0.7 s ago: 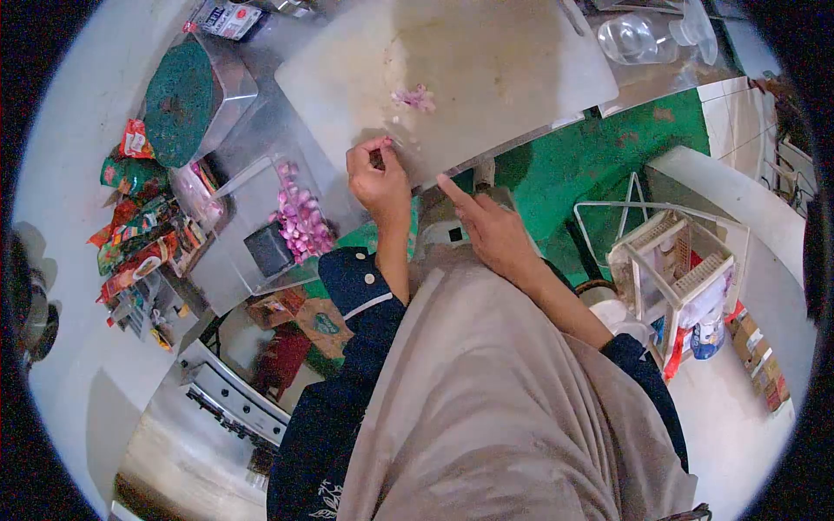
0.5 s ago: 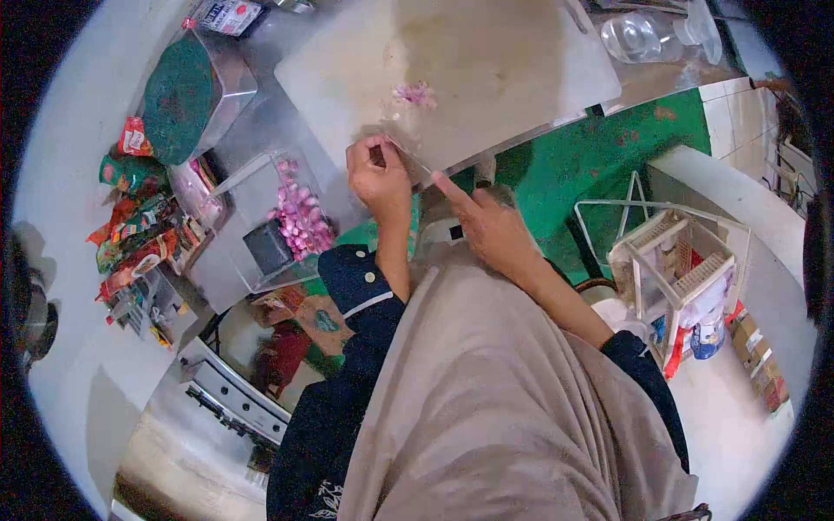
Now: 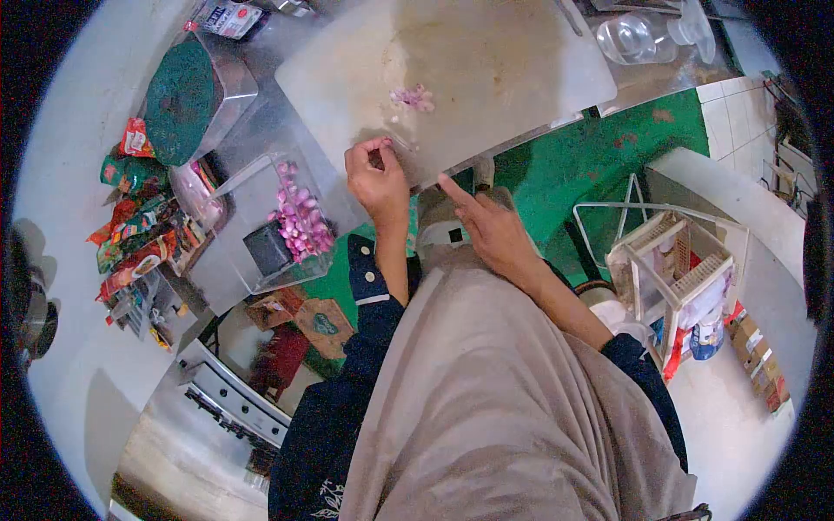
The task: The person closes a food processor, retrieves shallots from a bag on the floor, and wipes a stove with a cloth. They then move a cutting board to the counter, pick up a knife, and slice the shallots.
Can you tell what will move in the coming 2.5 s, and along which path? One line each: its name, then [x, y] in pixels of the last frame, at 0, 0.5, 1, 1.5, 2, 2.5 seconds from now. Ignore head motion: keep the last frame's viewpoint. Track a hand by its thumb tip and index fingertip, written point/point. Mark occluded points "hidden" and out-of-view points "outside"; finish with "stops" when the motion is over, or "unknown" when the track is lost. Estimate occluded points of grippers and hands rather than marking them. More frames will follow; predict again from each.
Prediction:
kitchen knife: [420, 164] [395, 142] [429, 136] [419, 148] [414, 150] [422, 153]
right hand: [461, 215]/[444, 177] [451, 208]/[427, 166] [466, 199]/[453, 157] [467, 205]/[450, 166] stops

